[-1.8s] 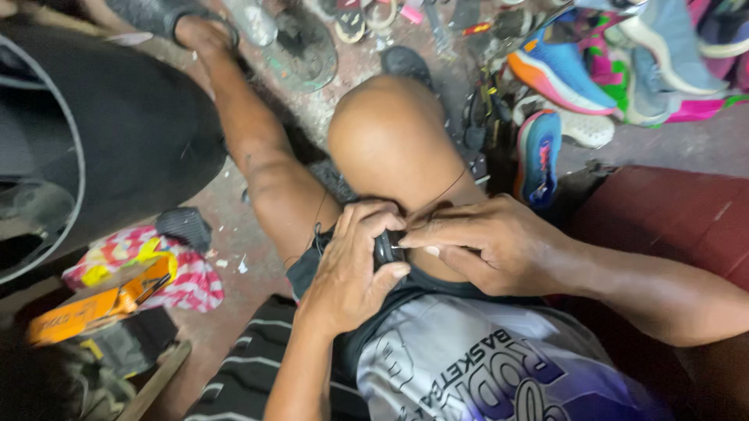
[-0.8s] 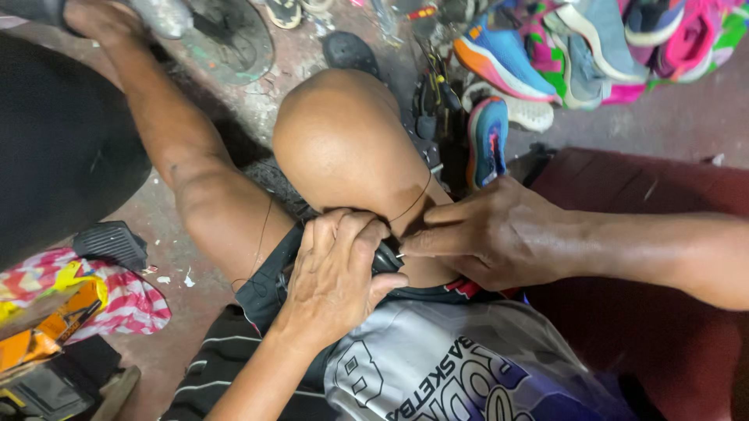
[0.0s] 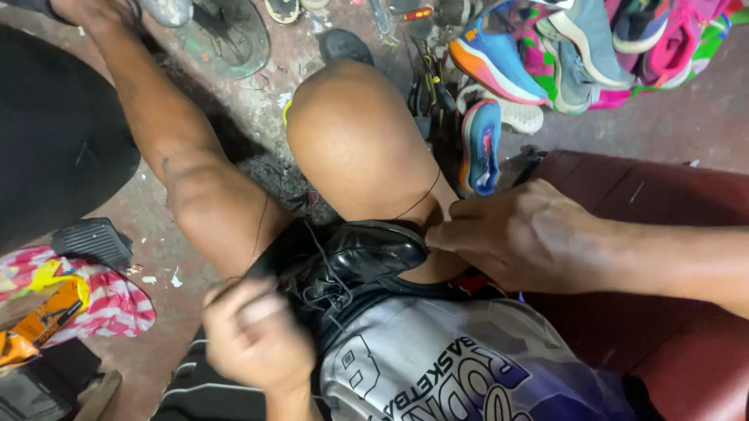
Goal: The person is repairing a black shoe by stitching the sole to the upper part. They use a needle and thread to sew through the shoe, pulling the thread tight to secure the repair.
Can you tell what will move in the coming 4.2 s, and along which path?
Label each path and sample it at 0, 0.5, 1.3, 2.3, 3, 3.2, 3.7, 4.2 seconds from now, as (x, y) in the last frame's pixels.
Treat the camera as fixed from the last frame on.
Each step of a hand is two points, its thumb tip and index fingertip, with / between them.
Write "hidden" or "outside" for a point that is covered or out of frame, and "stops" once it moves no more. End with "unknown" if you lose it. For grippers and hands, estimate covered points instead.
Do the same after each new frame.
black leather lace-up shoe: (351, 260) (350, 264) (345, 262) (345, 244) (352, 239) (351, 236) (340, 251) (346, 243)
brass-handled stitching awl: (424, 248) (432, 244) hidden (461, 189) (470, 186) (470, 182) (467, 203) (416, 220)
black thread: (421, 198) (409, 203) (420, 205) (258, 239) (262, 241) (265, 243) (257, 248) (262, 241)
left hand: (266, 290)/(265, 282) (286, 336)/(318, 265) (333, 336)/(341, 252) (198, 348)/(161, 347) (276, 321)/(240, 312) (294, 308)/(282, 305) (243, 345)/(255, 340) (321, 266)/(324, 242)
right hand: (467, 256)/(430, 239) (463, 242)/(434, 239) (456, 253)/(437, 245) (444, 201)/(434, 196) (454, 200)/(441, 195) (451, 198)/(442, 190) (449, 215)/(432, 204) (440, 222)/(419, 212)

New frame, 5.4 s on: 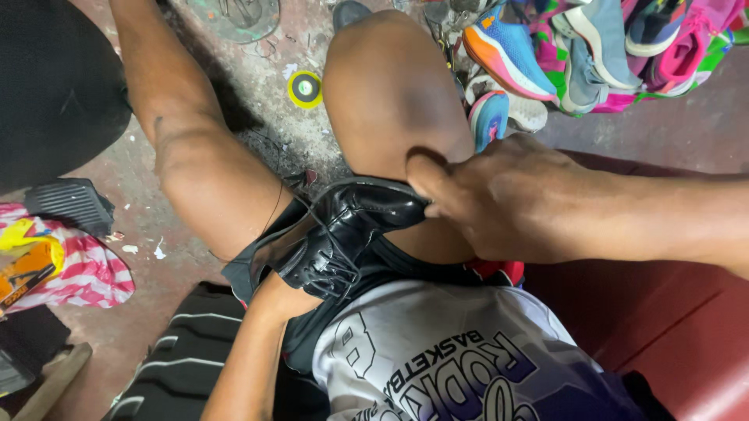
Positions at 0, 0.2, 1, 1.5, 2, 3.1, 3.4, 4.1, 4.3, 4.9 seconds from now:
black leather lace-up shoe: (342, 228) (338, 228) (330, 221) (337, 214) (343, 217) (331, 212) (338, 215) (351, 209) (344, 204) (354, 198)
black thread: (276, 205) hidden hidden hidden hidden hidden (455, 159) hidden hidden hidden
left hand: (343, 260)/(347, 228) (338, 265)/(343, 231) (328, 256)/(335, 231) (338, 246)/(347, 217) (342, 251)/(351, 220) (328, 248)/(345, 210) (336, 244)/(347, 209) (352, 233)/(369, 197) (341, 228)/(355, 200) (340, 226)/(354, 201)
right hand: (461, 207)/(421, 179) (446, 204)/(453, 184) (447, 214)/(445, 190) (443, 205)/(449, 188) (470, 198)/(473, 181) (480, 222)/(469, 195) (482, 216)/(472, 191) (480, 205)/(469, 186) (494, 219)/(468, 195) (483, 197)/(468, 176)

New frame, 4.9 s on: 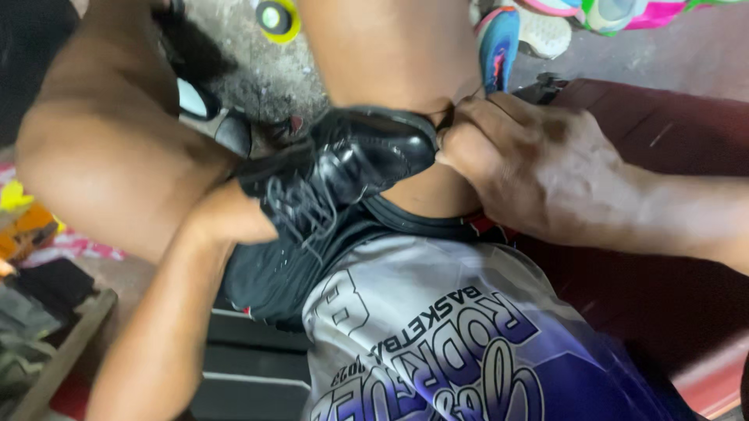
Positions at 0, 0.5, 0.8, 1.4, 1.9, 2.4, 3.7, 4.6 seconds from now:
black leather lace-up shoe: (337, 170) (333, 195) (332, 196) (339, 192) (341, 190) (342, 186) (335, 200) (362, 193)
brass-handled stitching awl: hidden (456, 158) (483, 142) (500, 130) (506, 126) (506, 123) hidden hidden
left hand: (323, 202)/(338, 173) (195, 294)/(194, 281) (144, 332)/(137, 321) (246, 278)/(242, 275) (274, 264)/(256, 266) (250, 282)/(246, 282) (337, 227)/(343, 213) (376, 213)/(388, 200)
right hand: (476, 164)/(454, 140) (461, 168)/(468, 158) (459, 167)/(462, 138) (472, 150)/(463, 141) (477, 149)/(468, 137) (478, 145)/(471, 128) (468, 181)/(465, 170) (480, 185)/(455, 167)

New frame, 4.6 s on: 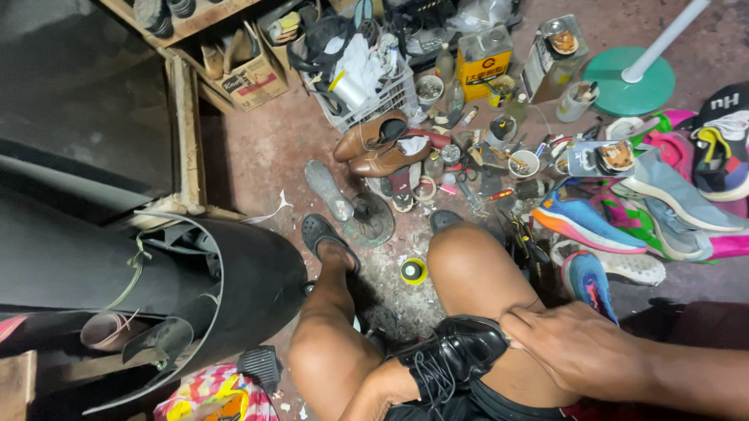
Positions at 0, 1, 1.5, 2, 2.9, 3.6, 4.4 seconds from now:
black leather lace-up shoe: (449, 355) (430, 357) (426, 343) (426, 341) (429, 344) (430, 343) (432, 338)
brass-handled stitching awl: hidden hidden (505, 325) hidden hidden (510, 321) (519, 319)
black thread: hidden hidden (482, 306) (489, 305) (494, 304) (500, 304) (497, 299)
left hand: (461, 374)/(471, 364) (441, 376)/(450, 354) (412, 384)/(431, 330) (413, 372)/(426, 314) (412, 382)/(430, 332) (407, 386)/(424, 343) (405, 375)/(427, 330)
right hand: (536, 347)/(514, 332) (521, 340)/(510, 327) (513, 330)/(507, 324) stops

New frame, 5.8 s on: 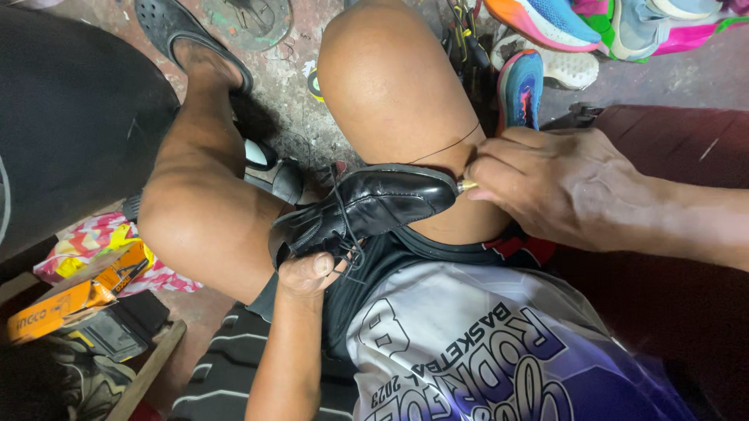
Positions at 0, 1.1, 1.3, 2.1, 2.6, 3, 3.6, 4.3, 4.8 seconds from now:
brass-handled stitching awl: (468, 185) (474, 189) (472, 185) hidden hidden (517, 151) (515, 141) (509, 153) (496, 158)
black thread: (447, 147) (447, 151) (450, 150) (450, 149) (454, 142) (440, 144) (458, 126) (436, 144) (438, 140)
left hand: (324, 262)/(349, 205) (335, 257)/(359, 200) (343, 264)/(361, 202) (344, 263)/(359, 197) (217, 329)/(230, 320) (324, 291)/(285, 291) (209, 346)/(187, 358) (314, 272)/(302, 270) (275, 285)/(283, 279)
right hand: (476, 197)/(490, 184) (483, 198)/(480, 180) (482, 192)/(485, 184) (477, 186)/(491, 191) (485, 185)/(482, 178) (488, 176)/(483, 170) (487, 168)/(487, 162) (478, 181)/(464, 165) (473, 184)/(471, 157)

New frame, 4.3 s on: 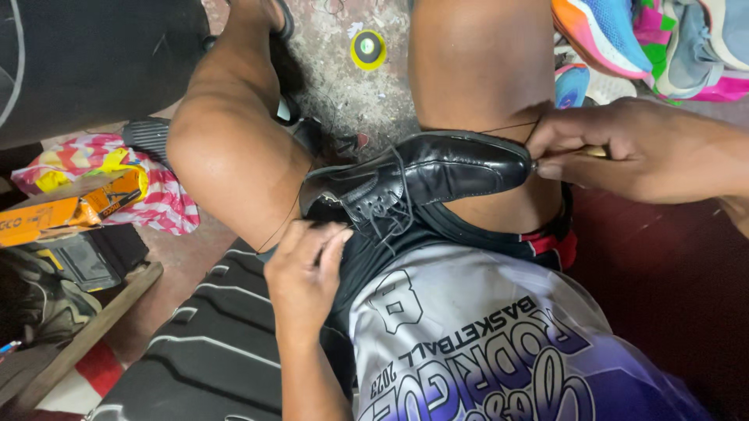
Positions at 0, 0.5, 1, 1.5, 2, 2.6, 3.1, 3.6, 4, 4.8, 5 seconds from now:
black leather lace-up shoe: (414, 180) (406, 175) (406, 176) (407, 173) (399, 177) (389, 179) (390, 180) (387, 179) (385, 179) (382, 186) (380, 187)
brass-handled stitching awl: (580, 152) (569, 153) (569, 161) (572, 155) (562, 159) (528, 163) (525, 166) (518, 171) (512, 174) (533, 165) (527, 163)
black thread: (508, 127) (509, 125) (511, 130) (509, 127) (504, 129) (486, 140) (497, 140) (498, 141) (495, 139) (471, 140) (464, 142)
left hand: (345, 231)/(335, 226) (306, 234)/(314, 231) (352, 223)/(347, 211) (262, 255)/(271, 259) (355, 204)/(367, 186) (389, 200)/(408, 162) (383, 209)/(400, 175) (382, 210)/(398, 177) (381, 203)/(397, 174) (374, 215)/(389, 182) (377, 210)/(390, 181)
right hand: (541, 174)/(526, 156) (539, 175)/(541, 148) (537, 177)/(537, 156) (538, 180)/(540, 155) (534, 175)/(536, 155) (525, 174)/(537, 161) (530, 175)/(523, 146) (533, 186)/(528, 163) (531, 192)/(542, 178) (521, 184)/(559, 157) (520, 185)/(546, 152)

